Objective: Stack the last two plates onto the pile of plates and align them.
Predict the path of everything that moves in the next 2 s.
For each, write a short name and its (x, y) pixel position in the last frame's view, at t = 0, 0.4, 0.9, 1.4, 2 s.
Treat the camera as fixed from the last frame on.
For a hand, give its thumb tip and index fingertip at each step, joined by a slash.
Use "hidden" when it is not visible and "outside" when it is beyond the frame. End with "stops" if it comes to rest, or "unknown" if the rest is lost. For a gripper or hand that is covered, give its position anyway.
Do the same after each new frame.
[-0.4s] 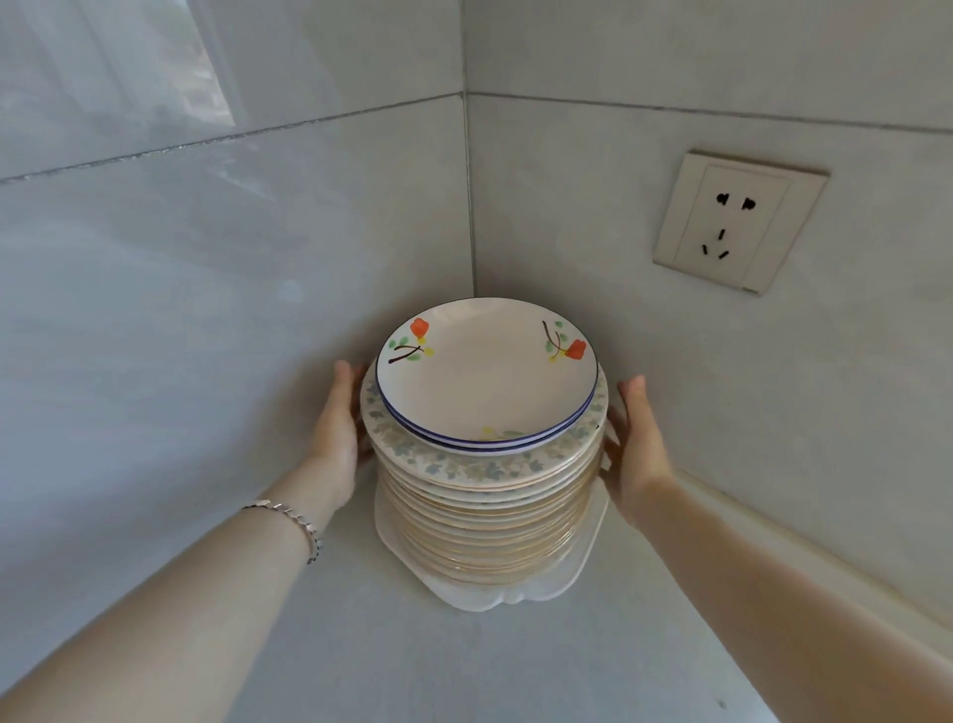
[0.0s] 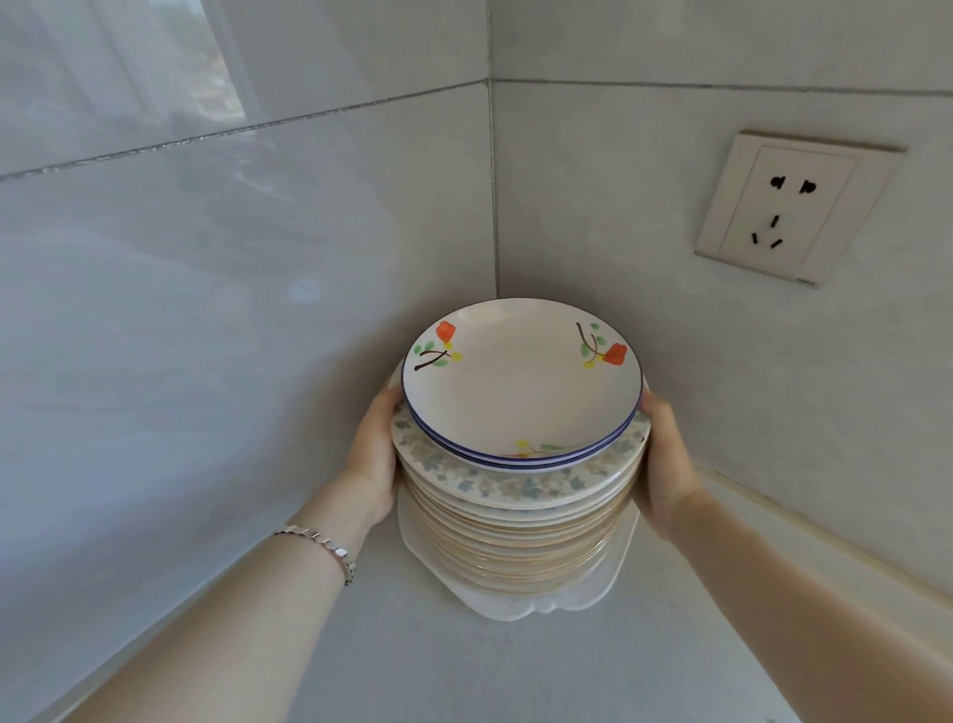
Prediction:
left hand: (413, 381)/(443, 381) (373, 406)/(443, 413) (392, 343)/(398, 370) (409, 407)/(417, 413) (386, 389)/(389, 416)
right hand: (631, 385)/(583, 387) (662, 409)/(589, 413) (674, 359)/(660, 399) (622, 381)/(596, 393) (670, 408)/(662, 418)

